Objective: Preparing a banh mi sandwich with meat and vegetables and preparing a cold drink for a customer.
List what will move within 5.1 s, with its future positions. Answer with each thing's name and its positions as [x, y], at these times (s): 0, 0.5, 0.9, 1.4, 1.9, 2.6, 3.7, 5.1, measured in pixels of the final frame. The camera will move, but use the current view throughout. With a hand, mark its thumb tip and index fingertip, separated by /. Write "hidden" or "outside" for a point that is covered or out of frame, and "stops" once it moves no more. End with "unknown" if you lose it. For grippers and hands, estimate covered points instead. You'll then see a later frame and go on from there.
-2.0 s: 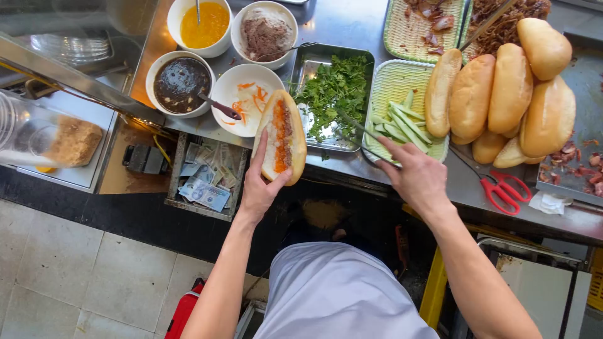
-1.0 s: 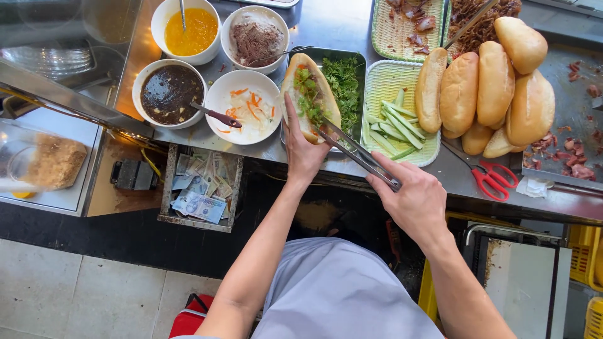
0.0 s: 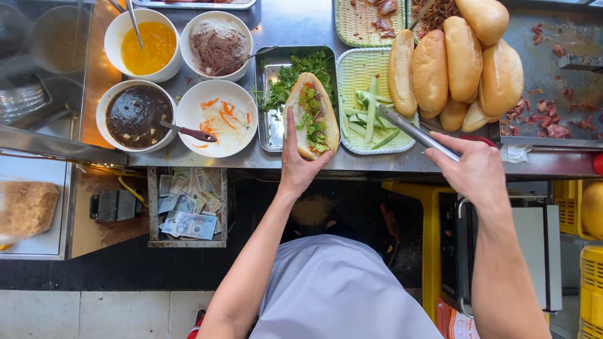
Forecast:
banh mi sandwich roll: [312, 116] [305, 114] [303, 90] [230, 32] [158, 11] [144, 19] outside [107, 88]
metal tongs: [417, 133] [390, 141] [392, 123] outside outside outside outside [226, 67]
bunch of chopped cilantro: [312, 121] [305, 119] [305, 94] [219, 31] [150, 14] [141, 24] hidden hidden
cucumber strip: hidden hidden hidden [233, 37] [162, 14] [152, 22] [159, 19] hidden
slice of pork roll: hidden hidden hidden hidden hidden outside outside [78, 60]
slice of pork roll: hidden hidden hidden hidden hidden hidden outside [132, 111]
pale slice of pork roll: hidden hidden hidden hidden hidden hidden outside [111, 82]
left hand: [331, 155]/[286, 108] [321, 154]/[282, 103] [322, 132]/[278, 81] [272, 72]/[194, 35] [194, 45]/[123, 1] [176, 49]/[113, 9] [184, 30]/outside [168, 111]/[67, 97]
right hand: [428, 153]/[436, 133] [395, 160]/[406, 143] [405, 144]/[409, 125] [326, 18]/outside outside outside outside [246, 84]/[241, 54]

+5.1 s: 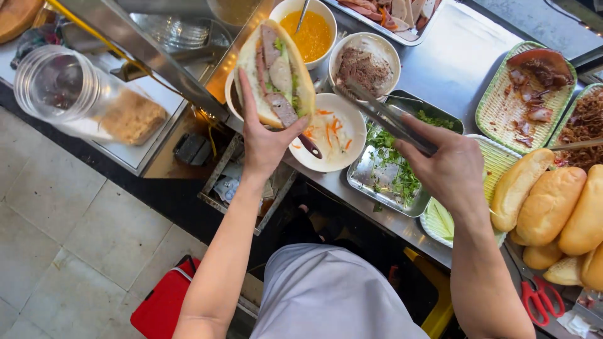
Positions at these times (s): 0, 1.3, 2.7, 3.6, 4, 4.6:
banh mi sandwich roll: [275, 77] [472, 151] [245, 141] [287, 128] [279, 123] [276, 136]
metal tongs: [386, 117] [560, 150] [365, 147] [341, 163] [320, 180] [316, 188]
slice of pork roll: [269, 44] [490, 126] [233, 110] [286, 98] [273, 88] [273, 99]
slice of pork roll: [281, 106] [461, 167] [249, 172] [290, 159] [287, 158] [285, 179]
pale slice of pork roll: [281, 74] [479, 149] [245, 136] [290, 125] hidden hidden
piece of roast pork: hidden hidden [254, 153] [300, 145] hidden hidden
bunch of pickled carrot and daikon: hidden hidden [331, 140] [289, 122] [271, 124] [276, 140]
left hand: [309, 123]/[239, 67] [472, 190]/[458, 122] [275, 187]/[209, 134] [313, 175]/[254, 115] [311, 172]/[245, 112] [306, 190]/[242, 125]
right hand: [395, 143]/[406, 113] [562, 166]/[575, 155] [366, 172]/[375, 153] [345, 197]/[362, 168] [328, 216]/[339, 186] [328, 223]/[334, 195]

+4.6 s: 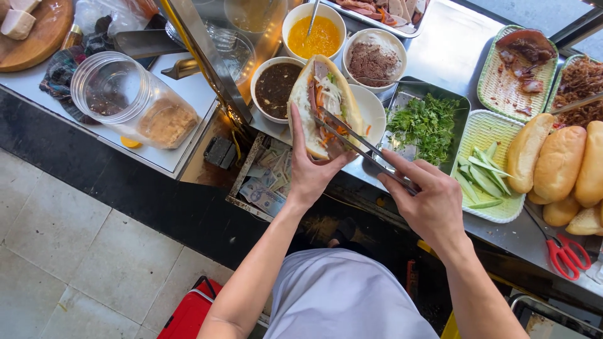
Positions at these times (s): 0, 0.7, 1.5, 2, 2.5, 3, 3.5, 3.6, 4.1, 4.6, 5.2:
banh mi sandwich roll: [324, 106] [278, 135] [259, 142] [269, 96] [268, 119] [257, 119] [297, 126] [330, 128] [540, 239] outside outside
metal tongs: [366, 151] [429, 161] stops
sauce ladle with dark handle: [317, 114] [317, 114] [334, 77] [370, 96] [350, 84] [344, 92] [334, 107] [332, 110] [325, 121] stops
slice of pork roll: [320, 72] [265, 99] [245, 110] [244, 102] [241, 94] [239, 86] [294, 87] [331, 88] [552, 195] hidden hidden
slice of pork roll: [334, 147] [293, 168] [273, 172] [289, 120] [286, 158] [272, 152] [303, 169] [333, 171] [523, 281] hidden hidden
bunch of pickled carrot and daikon: [327, 108] [282, 135] [262, 142] [266, 132] [271, 121] [260, 120] [300, 131] [331, 131] [538, 239] hidden hidden
left hand: [355, 154]/[291, 101] [272, 176]/[248, 130] [252, 180]/[230, 136] [262, 121]/[242, 87] [261, 171]/[234, 111] [248, 161]/[229, 113] [282, 167]/[272, 115] [309, 165]/[301, 116] [514, 218]/[540, 224] outside [519, 334]/[508, 315]
right hand: [382, 180]/[385, 152] [370, 168]/[382, 142] [359, 76]/[355, 71] [426, 104]/[417, 99] [404, 121]/[406, 104] [380, 127]/[380, 112] [346, 142]/[345, 128] [376, 158]/[373, 137] [572, 290]/[562, 263] outside outside

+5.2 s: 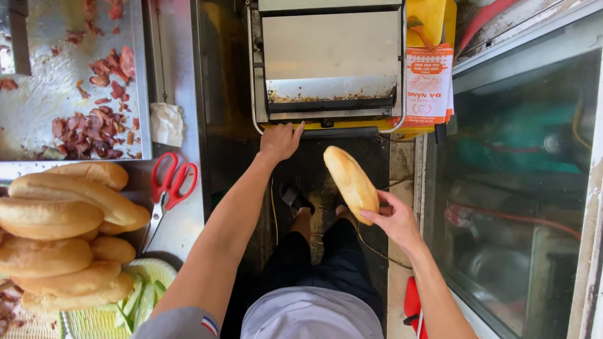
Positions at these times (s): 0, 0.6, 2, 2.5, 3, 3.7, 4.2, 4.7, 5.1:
banh mi sandwich roll: [351, 185] [326, 72] hidden hidden hidden hidden hidden hidden hidden
sandwich press lid: [330, 61] outside outside hidden hidden hidden hidden hidden hidden
left hand: [302, 127]/[289, 129] outside/[266, 13] outside outside outside outside outside outside outside
right hand: [362, 211]/[371, 190] [322, 76]/[333, 70] outside outside outside outside unknown

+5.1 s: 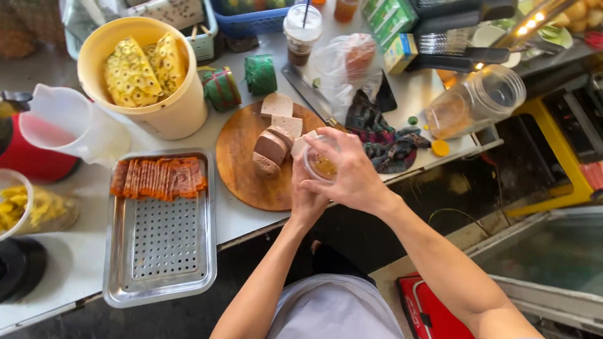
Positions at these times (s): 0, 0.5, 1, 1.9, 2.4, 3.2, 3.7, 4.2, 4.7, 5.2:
clear plastic cup lid: [318, 151] [361, 114] [412, 107] stops
large knife with wooden handle: [311, 96] [311, 96] [320, 106] [320, 113] [320, 113] [321, 113] [352, 99] [406, 59] [398, 134] [397, 134]
small green kumquat: hidden hidden hidden hidden hidden hidden outside [421, 91] [407, 133] [423, 128]
small green kumquat: hidden hidden hidden hidden hidden hidden [329, 48] [374, 129] [374, 157] hidden
left hand: [339, 176]/[314, 144] [342, 180]/[285, 143] [266, 7]/outside outside outside outside [329, 28]/[324, 9] [379, 106]/[376, 91] [374, 139]/[379, 130] [387, 139]/[382, 126]
right hand: [304, 185]/[311, 132] [357, 130]/[372, 93] [353, 134]/[349, 119] [353, 145]/[351, 118] [354, 145]/[351, 117] [358, 144]/[358, 122] [382, 135]/[380, 126] [417, 118]/[418, 99] [434, 182]/[432, 156] [460, 173]/[448, 152]

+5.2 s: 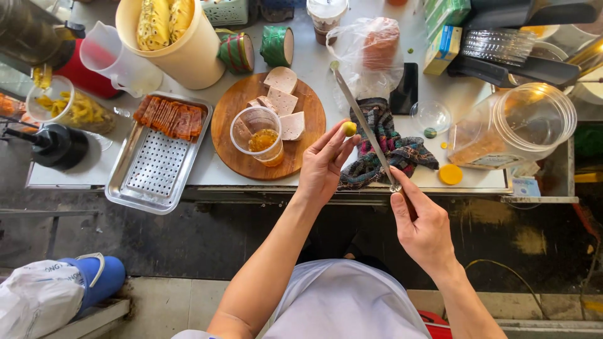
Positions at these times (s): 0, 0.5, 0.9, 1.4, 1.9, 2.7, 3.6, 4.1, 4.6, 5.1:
large knife with wooden handle: [369, 137] [355, 144] [354, 144] [357, 146] [360, 134] [369, 149] [355, 147] [352, 147] [340, 123] [343, 102]
small green kumquat: [350, 129] [340, 120] [337, 117] [338, 118] [344, 137] stops
left hand: [338, 136]/[345, 122] [325, 132]/[326, 117] [324, 130]/[325, 114] [325, 130]/[328, 116] [337, 144]/[339, 131] [336, 153]/[333, 140] [326, 137]/[329, 124] [327, 137]/[329, 125] [323, 145]/[325, 133] [326, 147]/[328, 139]
right hand: [391, 195]/[393, 168] [387, 197]/[388, 167] [387, 198]/[386, 169] [387, 198]/[387, 169] [384, 180]/[382, 159] [389, 185]/[386, 168] [384, 197]/[384, 172] [383, 198]/[383, 172] [365, 167]/[365, 145] [358, 140]/[359, 120]

